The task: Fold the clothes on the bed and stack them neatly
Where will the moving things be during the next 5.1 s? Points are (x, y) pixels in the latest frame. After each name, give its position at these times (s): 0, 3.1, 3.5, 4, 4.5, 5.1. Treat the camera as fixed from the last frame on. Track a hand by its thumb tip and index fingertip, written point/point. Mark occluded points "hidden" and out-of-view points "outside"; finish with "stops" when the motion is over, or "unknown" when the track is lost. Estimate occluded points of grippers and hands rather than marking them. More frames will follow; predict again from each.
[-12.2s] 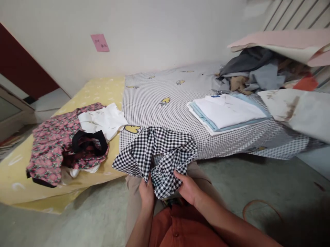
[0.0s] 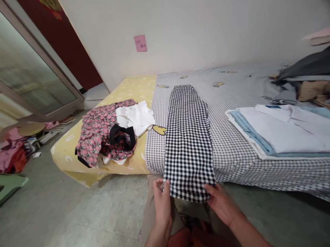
black and white checkered pants: (189, 143) (190, 146) (192, 145) (191, 141) (192, 141) (191, 150)
right hand: (205, 182)/(199, 174) (215, 166)/(209, 162) (203, 185)/(193, 178) (205, 192)/(199, 185) (205, 191)/(201, 186) (207, 186)/(200, 182)

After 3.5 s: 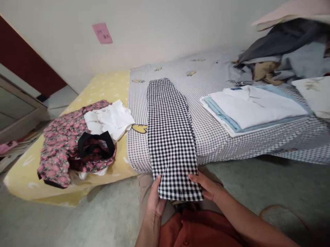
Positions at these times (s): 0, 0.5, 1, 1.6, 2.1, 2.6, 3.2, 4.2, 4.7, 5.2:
black and white checkered pants: (173, 139) (172, 135) (172, 135) (172, 144) (174, 137) (177, 128) (170, 118) (167, 115) stops
left hand: (162, 175)/(166, 172) (159, 175)/(163, 173) (156, 176)/(165, 173) (163, 179)/(170, 180) unknown
right hand: (188, 174)/(179, 170) (191, 179)/(186, 174) (192, 179)/(188, 175) (192, 175)/(186, 171) unknown

